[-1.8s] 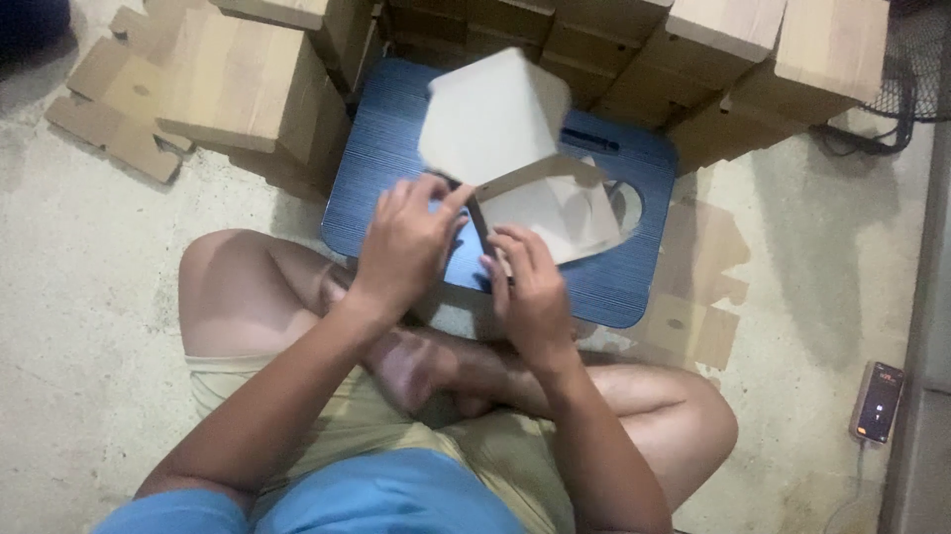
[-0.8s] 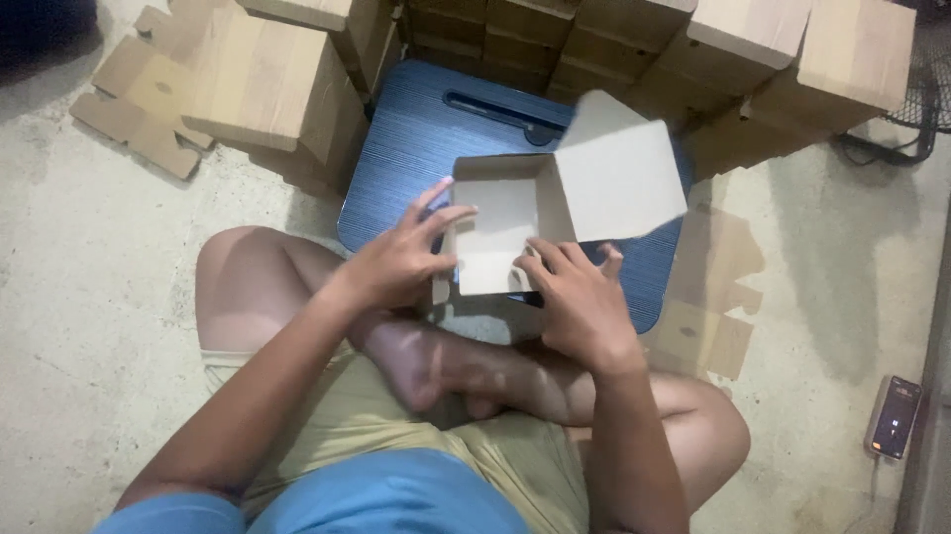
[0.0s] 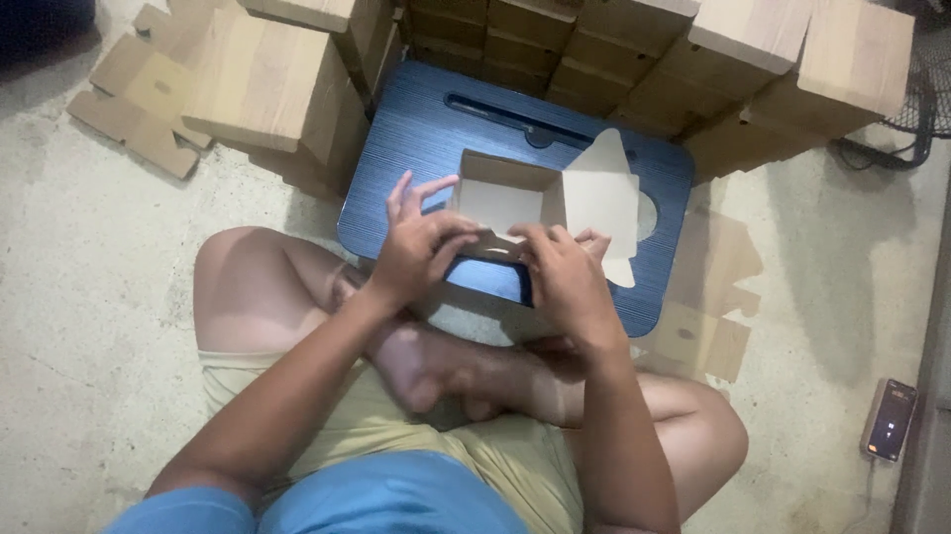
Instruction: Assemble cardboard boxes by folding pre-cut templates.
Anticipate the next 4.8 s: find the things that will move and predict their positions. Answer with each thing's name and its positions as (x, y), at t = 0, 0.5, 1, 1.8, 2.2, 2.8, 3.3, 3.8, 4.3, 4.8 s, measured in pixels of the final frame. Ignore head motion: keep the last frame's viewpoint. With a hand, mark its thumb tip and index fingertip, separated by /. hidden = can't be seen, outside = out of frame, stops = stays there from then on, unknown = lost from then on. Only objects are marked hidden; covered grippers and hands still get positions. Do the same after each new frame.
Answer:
folded brown cardboard box: (528, 208) (533, 206) (540, 216) (549, 211) (551, 212) (531, 205) (489, 234) (521, 290) (533, 312) (488, 227)
left hand: (477, 239)/(472, 237) (492, 251)/(503, 243) (494, 244)/(491, 241) (514, 257)/(519, 245) (516, 256)/(514, 247) (531, 283)/(476, 217) (463, 287)/(458, 195) (480, 349)/(511, 253) (489, 365)/(532, 263) (418, 168)/(479, 211)
right hand: (529, 256)/(511, 246) (531, 262)/(518, 256) (568, 305)/(538, 296) (532, 254)/(525, 247) (543, 256)/(528, 247) (539, 262)/(535, 264) (592, 269)/(615, 246) (563, 279)/(572, 281) (578, 328)/(573, 262) (536, 277)/(544, 244)

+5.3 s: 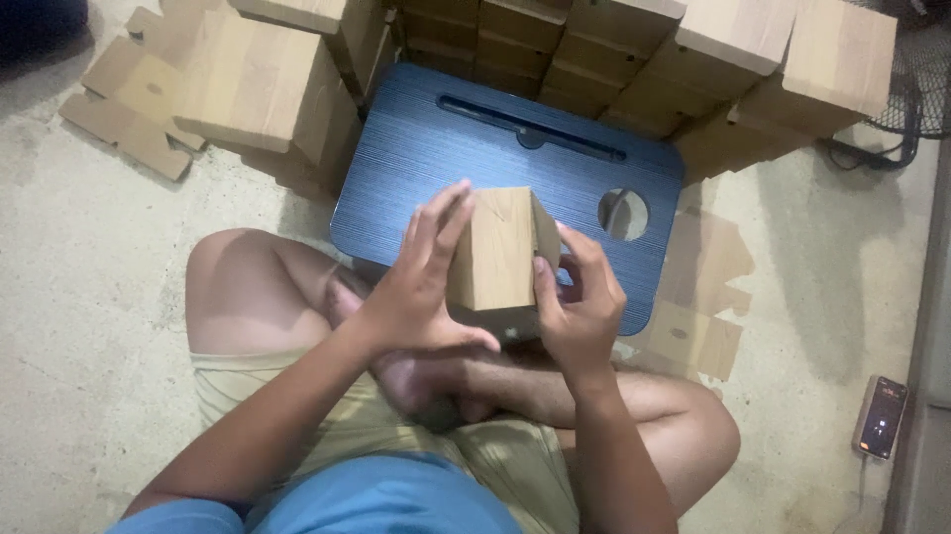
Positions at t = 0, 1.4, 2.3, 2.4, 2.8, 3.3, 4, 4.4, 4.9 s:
folded brown cardboard box: (502, 249) (506, 262) (584, 202) (701, 206) (737, 226) (767, 225) (715, 266) (682, 223) (665, 210)
left hand: (503, 363)/(475, 198) (508, 343)/(495, 216) (521, 299)/(515, 187) (513, 280)/(513, 198) (501, 273)/(505, 227) (491, 273)/(499, 228) (492, 277)/(496, 234) stops
right hand: (544, 260)/(561, 227) (596, 293)/(544, 199) (572, 286)/(649, 226) (694, 277)/(767, 242) (707, 243)/(755, 246) (766, 214)/(741, 244) (713, 270)/(722, 265) (647, 234)/(700, 230) (632, 249)/(652, 224)

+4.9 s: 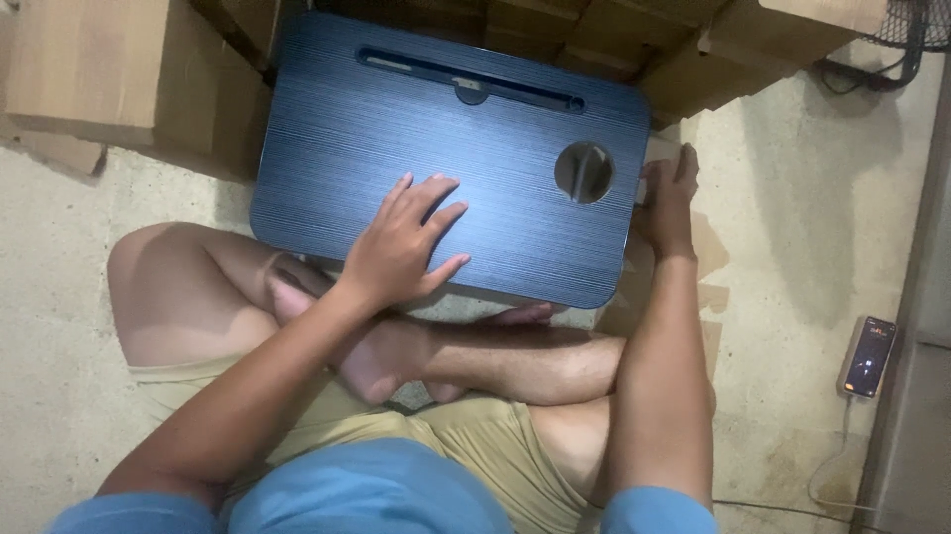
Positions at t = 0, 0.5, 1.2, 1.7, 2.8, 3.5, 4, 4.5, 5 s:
folded brown cardboard box: (655, 166) (653, 154) (681, 160) stops
flat die-cut cardboard template: (661, 289) (661, 289) (661, 289) (652, 284) hidden (451, 215) (500, 195) (490, 200) (491, 207)
left hand: (466, 257)/(467, 207) (467, 258)/(467, 209) (467, 260)/(465, 211) (469, 261)/(466, 213) (444, 224)/(455, 204) (426, 204)/(409, 156) (560, 250)/(572, 180) stops
right hand: (623, 205)/(643, 177) (638, 142)/(675, 136) (679, 266)/(731, 258) (679, 263)/(727, 255) (735, 281)/(749, 242) (553, 195)/(577, 178) (586, 214)/(663, 194) (605, 201)/(662, 198) (606, 184)/(660, 189)

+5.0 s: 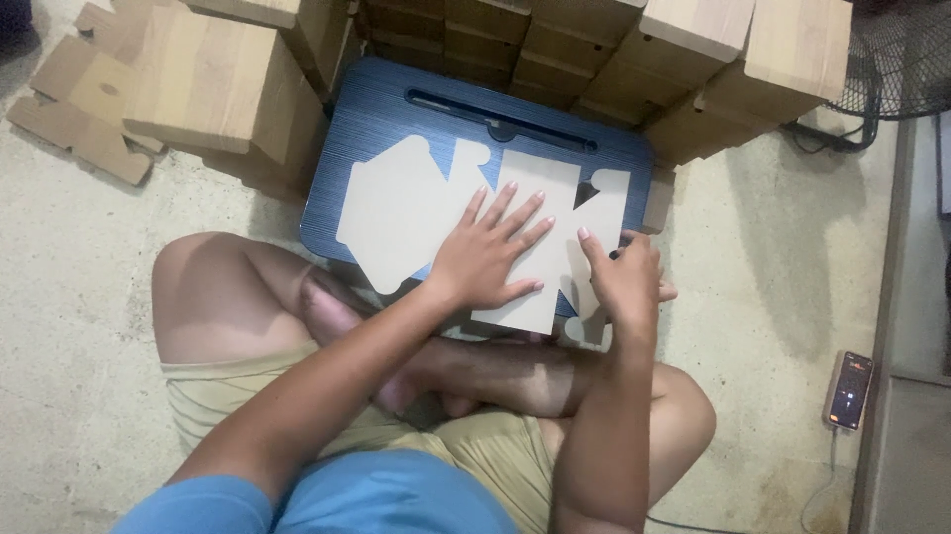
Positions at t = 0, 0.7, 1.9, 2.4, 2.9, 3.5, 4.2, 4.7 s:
flat die-cut cardboard template: (484, 234) (461, 231) (463, 232) (488, 237) (482, 222) stops
left hand: (543, 285)/(553, 222) (520, 266)/(534, 217) (519, 268)/(532, 217) (465, 257)/(484, 226) (401, 153)/(432, 138) (486, 254)/(493, 200) (487, 255)/(473, 192) (494, 256)/(445, 192)
right hand: (584, 228)/(631, 235) (492, 277)/(535, 233) (521, 280)/(566, 271) (596, 269)/(608, 250) (520, 253)/(515, 225) (470, 279)/(512, 230) (479, 259)/(532, 220) (484, 249)/(538, 219)

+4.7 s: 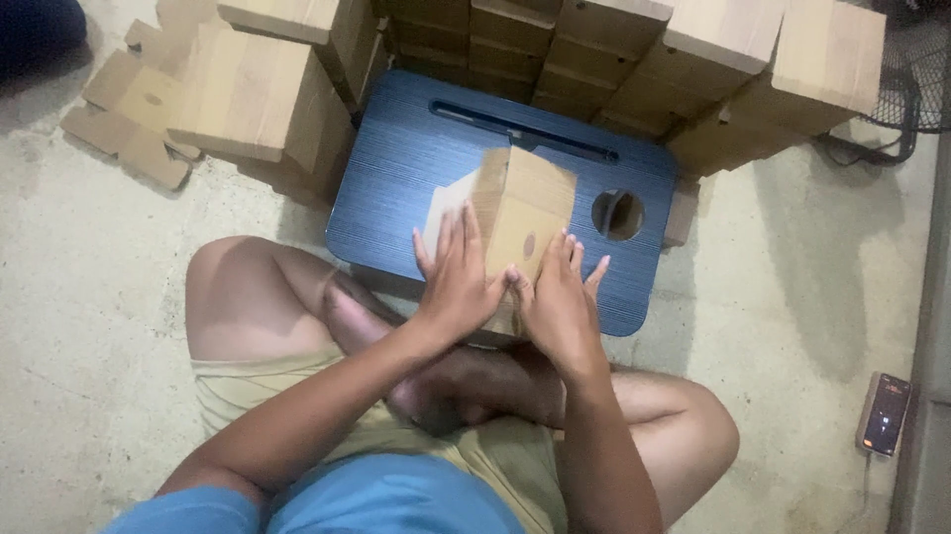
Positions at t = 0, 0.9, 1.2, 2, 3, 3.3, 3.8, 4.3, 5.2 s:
flat die-cut cardboard template: (505, 237) (509, 241) (504, 235) (539, 242) (540, 238) (541, 238) (541, 237) (520, 230) (483, 250)
left hand: (515, 271)/(468, 206) (528, 286)/(540, 237) (421, 209)/(382, 172) (514, 273)/(516, 228) (532, 258)/(502, 196) (532, 319)/(502, 217) (517, 305)/(492, 217) (479, 272)/(440, 218) (557, 300)/(567, 247)
right hand: (507, 264)/(560, 234) (572, 254)/(609, 199) (562, 249)/(560, 217) (581, 260)/(565, 210) (532, 267)/(550, 218) (541, 259)/(598, 195) (539, 264)/(599, 201) (620, 267)/(661, 215) (587, 251)/(636, 184)

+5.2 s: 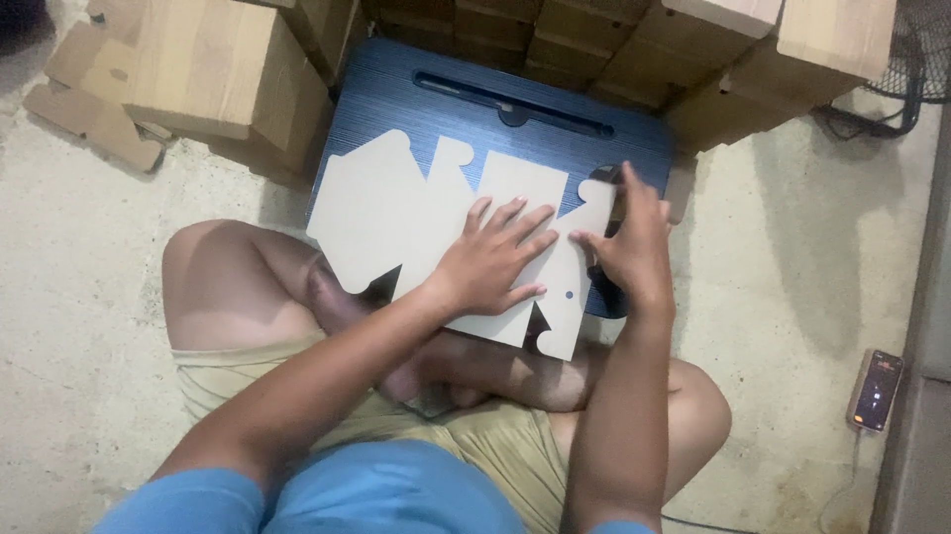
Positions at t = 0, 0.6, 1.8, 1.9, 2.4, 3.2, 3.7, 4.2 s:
flat die-cut cardboard template: (468, 237) (461, 234) (450, 224) (450, 226) (444, 233) (458, 240) stops
left hand: (545, 289)/(556, 233) (547, 278)/(564, 214) (545, 274)/(559, 208) (545, 276)/(559, 209) (495, 273)/(509, 223) (512, 291)/(509, 207) (474, 240)/(506, 210) (464, 236)/(499, 219)
right hand: (576, 237)/(627, 166) (625, 269)/(585, 234) (566, 268)/(596, 205) (565, 268)/(588, 205) (544, 236)/(555, 173) (506, 259)/(525, 227) (498, 306)/(478, 255) (530, 273)/(528, 222)

